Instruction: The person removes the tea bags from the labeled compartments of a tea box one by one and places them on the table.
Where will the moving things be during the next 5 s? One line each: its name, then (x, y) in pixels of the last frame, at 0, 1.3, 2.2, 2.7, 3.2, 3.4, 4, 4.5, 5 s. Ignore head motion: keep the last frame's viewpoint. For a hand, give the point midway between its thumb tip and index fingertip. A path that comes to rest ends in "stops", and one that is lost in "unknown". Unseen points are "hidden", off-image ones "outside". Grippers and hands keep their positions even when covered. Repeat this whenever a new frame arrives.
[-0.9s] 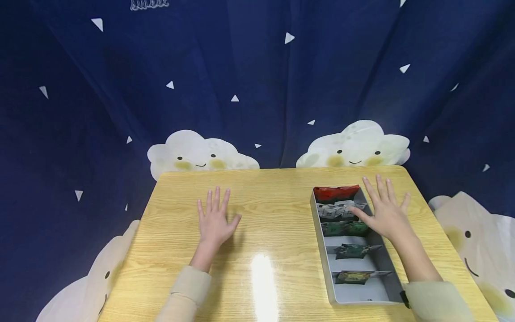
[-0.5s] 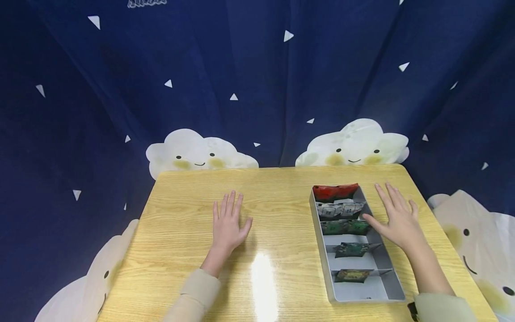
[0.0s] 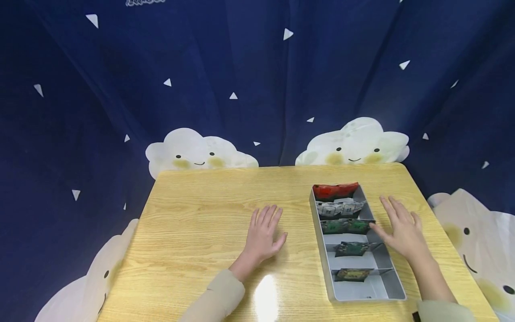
dark tea bag with yellow label: (352, 275) (352, 275) (360, 274) (360, 275) (361, 264) (358, 253) (314, 214) (297, 212) (297, 214)
left hand: (286, 221) (358, 271) (358, 270) (358, 270) (358, 255) (353, 244) (311, 208) (296, 203) (297, 204)

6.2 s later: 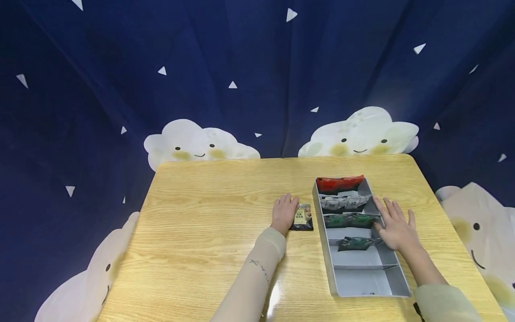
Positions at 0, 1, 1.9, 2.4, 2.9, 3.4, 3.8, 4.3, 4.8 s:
dark tea bag with teal label: (354, 244) (354, 244) (354, 244) (363, 244) (362, 244) (362, 244) (362, 244) (358, 226) (318, 212)
left hand: (300, 205) (304, 200) (357, 230) (362, 239) (359, 238) (359, 239) (362, 235) (353, 220) (316, 206)

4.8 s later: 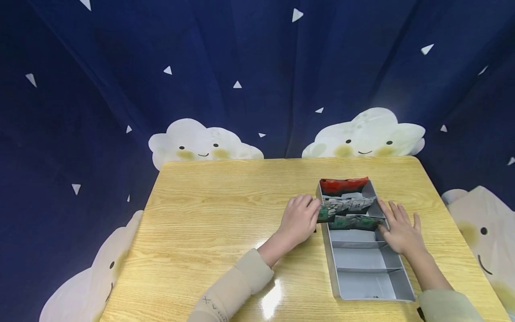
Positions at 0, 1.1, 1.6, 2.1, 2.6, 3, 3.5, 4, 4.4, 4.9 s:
dark tea bag with teal label: (322, 214) (274, 217) stops
left hand: (320, 207) (272, 208) (274, 207) (277, 206) (278, 205) (285, 202) (325, 207) (350, 215) stops

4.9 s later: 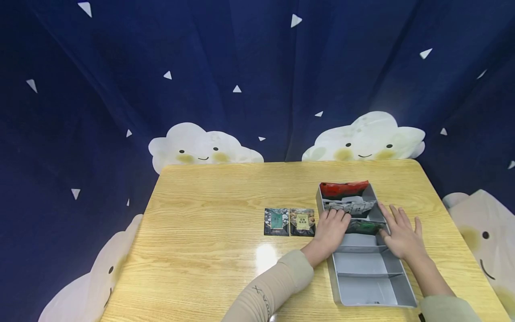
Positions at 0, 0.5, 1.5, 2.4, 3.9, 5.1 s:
dark tea bag with green label: (350, 226) (350, 225) (314, 209) (253, 218) (257, 221) (250, 221)
left hand: (347, 219) (347, 220) (311, 204) (253, 207) (258, 207) (334, 213)

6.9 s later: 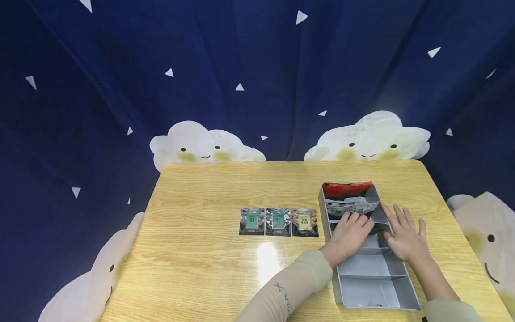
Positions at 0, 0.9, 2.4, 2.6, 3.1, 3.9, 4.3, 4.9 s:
dark tea bag with green label: (376, 228) (362, 217) (244, 212) (233, 215) (225, 220) stops
left hand: (371, 227) (357, 215) (240, 204) (230, 205) (224, 208) (227, 209) (228, 209) (231, 203)

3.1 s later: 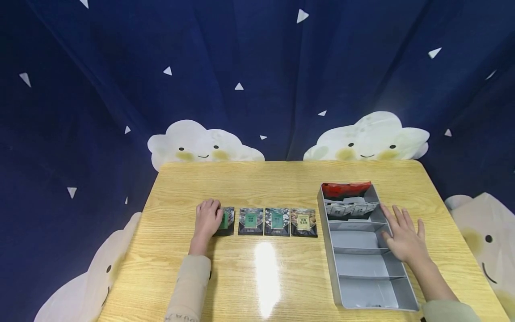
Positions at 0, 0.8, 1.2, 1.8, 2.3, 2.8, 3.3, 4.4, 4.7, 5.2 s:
left hand: (223, 208) (226, 209) (226, 209) (230, 203) (265, 199) (309, 199) (339, 202) (347, 209) stops

